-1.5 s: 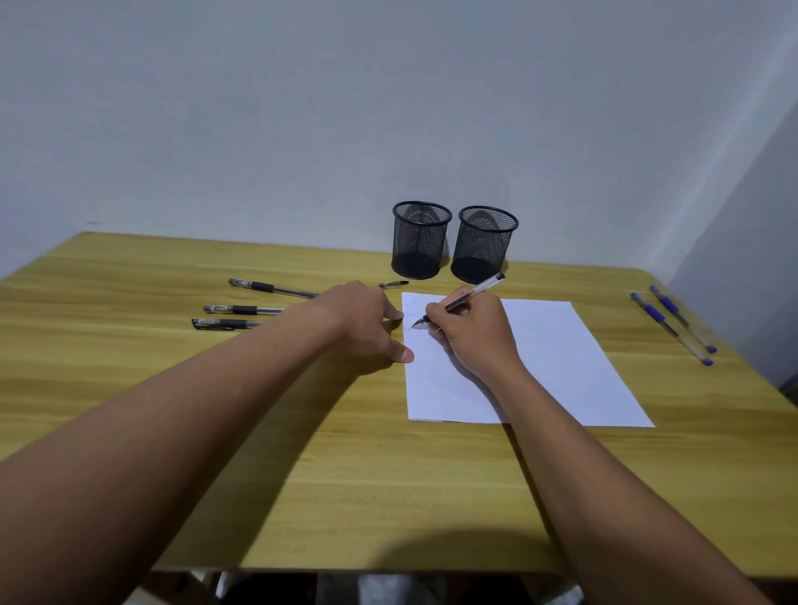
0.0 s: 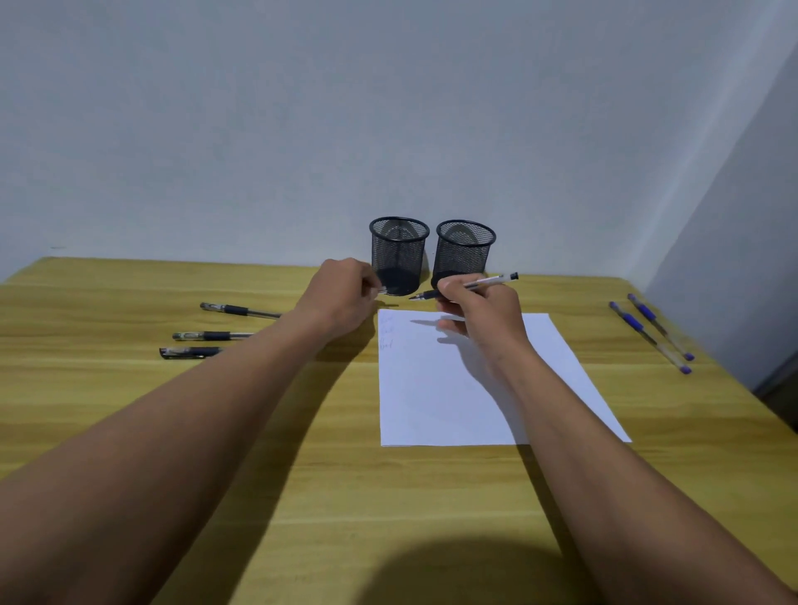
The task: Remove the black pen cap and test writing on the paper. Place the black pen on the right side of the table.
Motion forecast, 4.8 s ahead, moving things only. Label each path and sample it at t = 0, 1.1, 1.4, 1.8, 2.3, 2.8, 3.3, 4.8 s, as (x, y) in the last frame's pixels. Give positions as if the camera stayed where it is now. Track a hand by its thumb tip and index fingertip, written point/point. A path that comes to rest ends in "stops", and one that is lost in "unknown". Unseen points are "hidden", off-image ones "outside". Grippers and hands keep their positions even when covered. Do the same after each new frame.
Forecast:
black gel pen: (464, 286) (539, 286) (544, 285) (543, 279) (610, 307) (676, 364) (684, 368) (670, 370)
black gel pen: (214, 353) (214, 353) (214, 353) (214, 353) (214, 353) (214, 353) hidden (257, 348)
clear pen cap with black clip: (384, 289) (462, 284) (466, 285) (472, 271) (535, 281) (637, 336) (642, 332) (628, 331)
left hand: (367, 291)/(378, 292) (450, 280)/(460, 273) (454, 282)/(464, 276) (460, 267)/(471, 265) (534, 268)/(531, 259) (624, 335)/(605, 296) (620, 347)/(595, 325) (184, 370)/(195, 355)
right hand: (442, 285)/(440, 286) (493, 269)/(499, 279) (495, 270)/(499, 281) (561, 275)/(556, 274) (618, 309)/(613, 312) (691, 371)/(672, 378) (681, 370)/(683, 376) (265, 365)/(264, 352)

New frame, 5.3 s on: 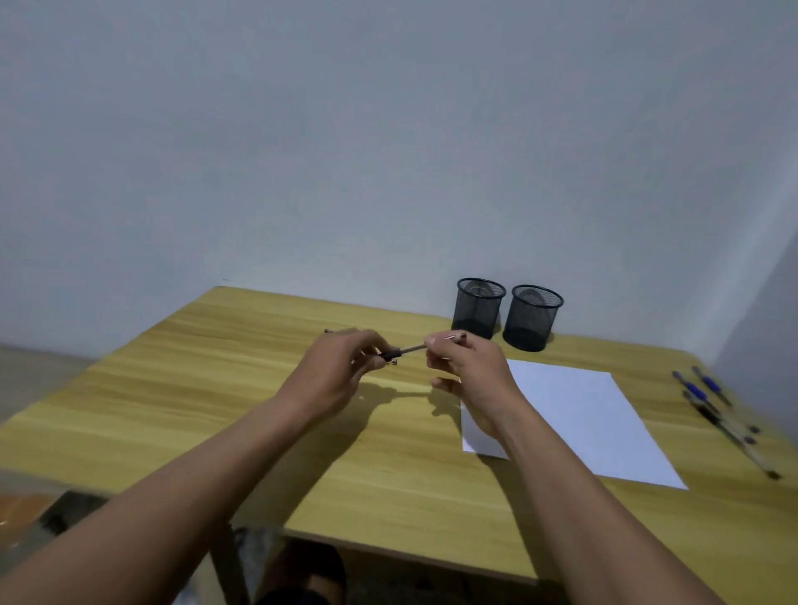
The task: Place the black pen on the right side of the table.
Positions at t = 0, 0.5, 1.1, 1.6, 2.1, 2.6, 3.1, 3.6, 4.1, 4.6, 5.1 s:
black gel pen: (418, 348) (496, 345) (541, 341) (507, 373) (507, 373) (506, 372) (502, 373) (512, 373) (511, 367) (537, 349) (553, 333)
clear pen cap with black clip: (378, 357) (457, 347) (441, 314) (455, 341) (456, 346) (456, 346) (456, 346) (456, 346) (456, 346) (459, 346) (494, 333)
left hand: (383, 360)/(390, 354) (449, 354)/(456, 338) (435, 319)/(441, 315) (454, 341)/(454, 337) (472, 401)/(448, 388) (471, 411)/(458, 371) (473, 411)/(457, 373) (473, 412)/(458, 373) (471, 411)/(457, 370) (448, 344)/(454, 344) (487, 338)/(492, 328)
right hand: (426, 342)/(423, 345) (484, 338)/(479, 345) (514, 328)/(510, 333) (485, 364)/(481, 370) (485, 366)/(481, 374) (482, 371)/(482, 379) (478, 373)/(481, 384) (490, 372)/(490, 381) (490, 369)/(487, 378) (518, 342)/(512, 349) (532, 325)/(530, 328)

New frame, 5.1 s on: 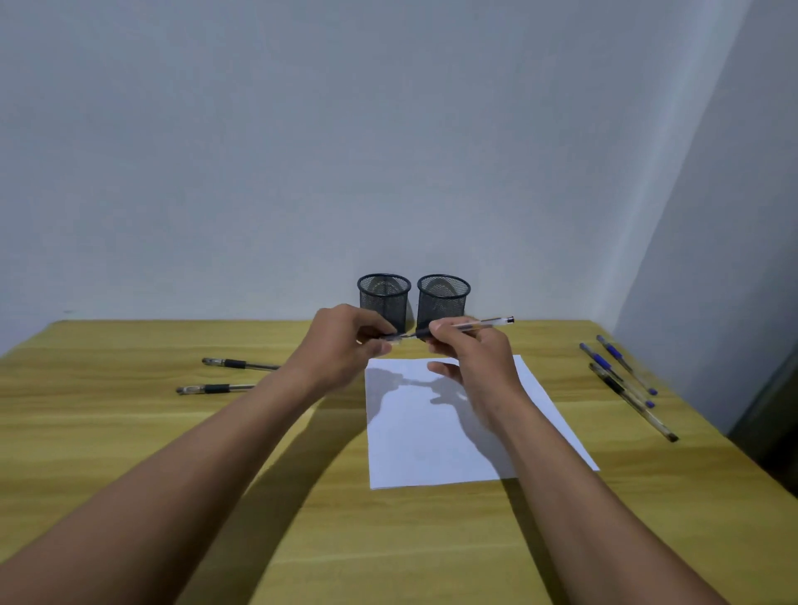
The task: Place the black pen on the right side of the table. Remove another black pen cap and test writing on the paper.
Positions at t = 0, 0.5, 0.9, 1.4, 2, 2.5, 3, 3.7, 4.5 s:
black gel pen: (459, 327) (489, 315) (496, 324) (542, 358) (630, 424) (628, 415) (626, 416) stops
black gel pen: (231, 388) (231, 388) (231, 388) (231, 388) (231, 388) (231, 388) (231, 388) (239, 389) (308, 357)
clear pen cap with black clip: (393, 338) (427, 327) (435, 333) (484, 329) (597, 391) (598, 382) (593, 382) (587, 381) (587, 381)
left hand: (387, 344)/(392, 332) (416, 333)/(422, 325) (426, 336)/(432, 328) (478, 332)/(488, 326) (594, 400)/(580, 367) (586, 392)/(569, 362) (520, 382)/(515, 352) (204, 391)/(213, 366) (265, 364)/(269, 356)
right hand: (432, 325)/(430, 328) (460, 315)/(464, 318) (460, 323)/(464, 327) (562, 365)/(558, 368) (657, 426)/(643, 430) (642, 418)/(640, 420) (578, 394)/(582, 379) (270, 404)/(274, 399) (297, 351)/(297, 355)

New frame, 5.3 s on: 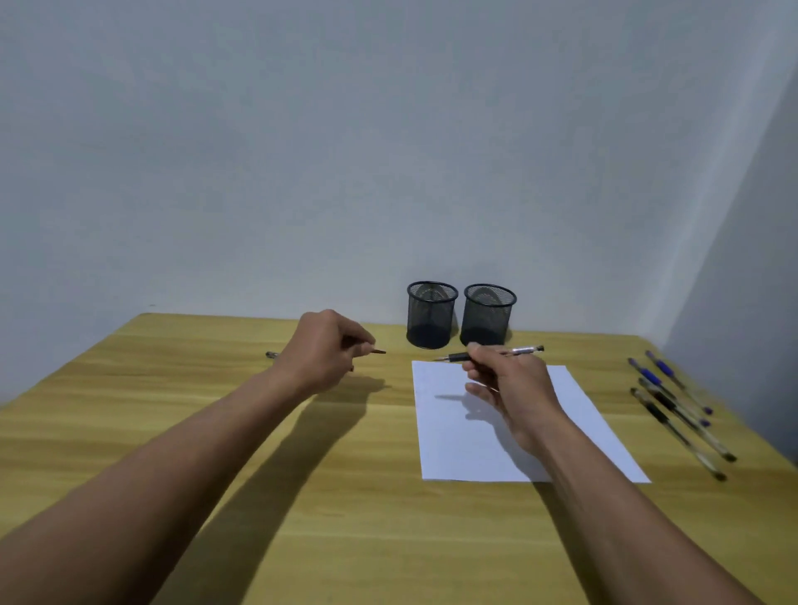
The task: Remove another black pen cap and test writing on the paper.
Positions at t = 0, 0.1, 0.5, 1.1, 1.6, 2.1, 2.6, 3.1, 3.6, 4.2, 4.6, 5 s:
black gel pen: (490, 354) (476, 360) (476, 382) (465, 387) (469, 386) (474, 383) (476, 383) (466, 379) (498, 346) (530, 335) (549, 348) (601, 386)
clear pen cap with black clip: (372, 351) (390, 349) (403, 359) (397, 355) (397, 355) (397, 355) (397, 355) (397, 355) (403, 352) (481, 341) (501, 348) (557, 354)
left hand: (365, 343)/(372, 338) (374, 345)/(388, 339) (393, 353)/(399, 349) (425, 443)/(397, 426) (426, 445)/(408, 407) (425, 445)/(407, 409) (424, 444)/(408, 407) (405, 437)/(400, 412) (393, 347)/(401, 347) (474, 340)/(481, 340) (502, 346)/(508, 350) (561, 349)/(567, 351)
right hand: (471, 348)/(465, 356) (457, 356)/(450, 361) (448, 379)/(447, 389) (436, 392)/(437, 405) (440, 399)/(441, 409) (443, 396)/(446, 407) (446, 397)/(449, 405) (436, 385)/(432, 397) (473, 344)/(465, 352) (506, 331)/(508, 336) (569, 344)/(565, 348) (649, 403)/(643, 411)

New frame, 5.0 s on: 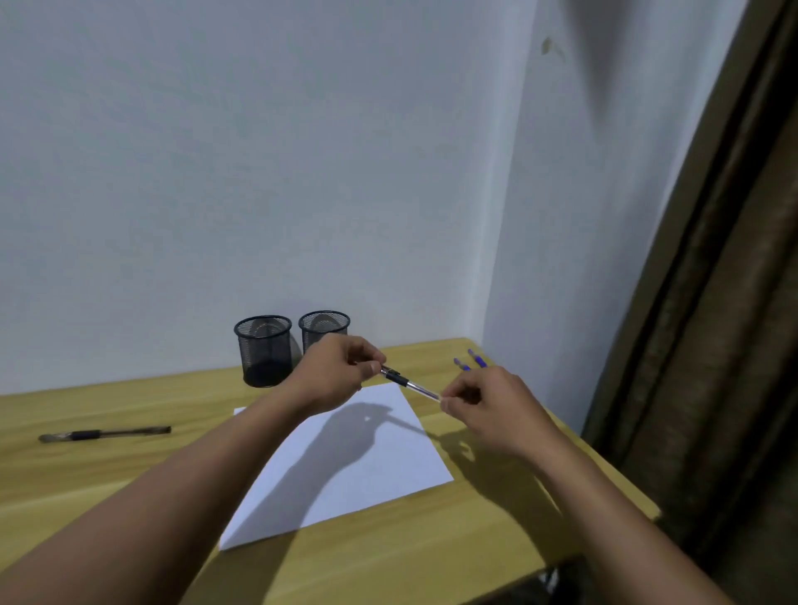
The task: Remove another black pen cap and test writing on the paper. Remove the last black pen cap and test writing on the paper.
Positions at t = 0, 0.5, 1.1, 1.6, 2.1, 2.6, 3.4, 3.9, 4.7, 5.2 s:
black gel pen: (423, 390) (443, 399) (440, 389) (444, 395) stops
black gel pen: (106, 434) (106, 434) (106, 434) (108, 435) (110, 436) (153, 387) (272, 382) (276, 382) (289, 430) (285, 442)
clear pen cap with black clip: (382, 369) (429, 376) stops
clear pen cap with black clip: (54, 438) (54, 438) (54, 438) (61, 429) (70, 419) (81, 406) (207, 398) (215, 396) (200, 430) (186, 443)
left hand: (376, 365)/(381, 366) (418, 415)/(401, 382) (406, 418)/(392, 389) (146, 427)/(152, 398) (51, 432)/(70, 427) (82, 410)/(92, 399) (198, 396)/(209, 399) (207, 391)/(216, 402) (199, 433)/(196, 415) (222, 528)/(220, 484)
right hand: (446, 400)/(443, 408) (465, 404)/(457, 413) (444, 392)/(446, 398) (233, 411)/(242, 403) (164, 426)/(150, 433) (149, 387)/(147, 388) (239, 382)/(238, 391) (248, 378)/(247, 388) (254, 444)/(248, 455) (252, 456)/(253, 476)

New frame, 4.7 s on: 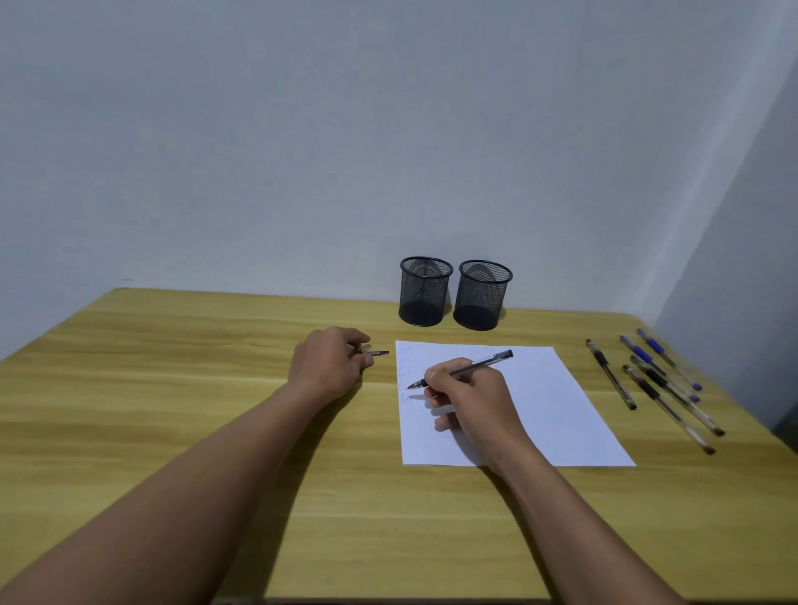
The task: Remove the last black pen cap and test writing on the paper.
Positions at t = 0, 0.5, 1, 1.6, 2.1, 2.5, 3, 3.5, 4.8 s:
black gel pen: (460, 371) (456, 383) (454, 385) (467, 379) (482, 343) (484, 344) (499, 339) (540, 344) outside
clear pen cap with black clip: (373, 352) (373, 360) (373, 360) (373, 360) (374, 350) (411, 348) (440, 348) (479, 336) outside
left hand: (370, 354)/(367, 338) (406, 442)/(395, 403) (406, 443)/(396, 402) (406, 443)/(397, 400) (376, 351)/(371, 347) (401, 353)/(409, 348) (430, 348)/(441, 339) (470, 335)/(480, 324) outside
right hand: (428, 375)/(425, 384) (428, 386)/(427, 404) (426, 393)/(429, 404) (439, 384)/(438, 397) (459, 341)/(449, 350) (458, 340)/(451, 346) (465, 336)/(465, 343) (535, 347)/(532, 344) outside

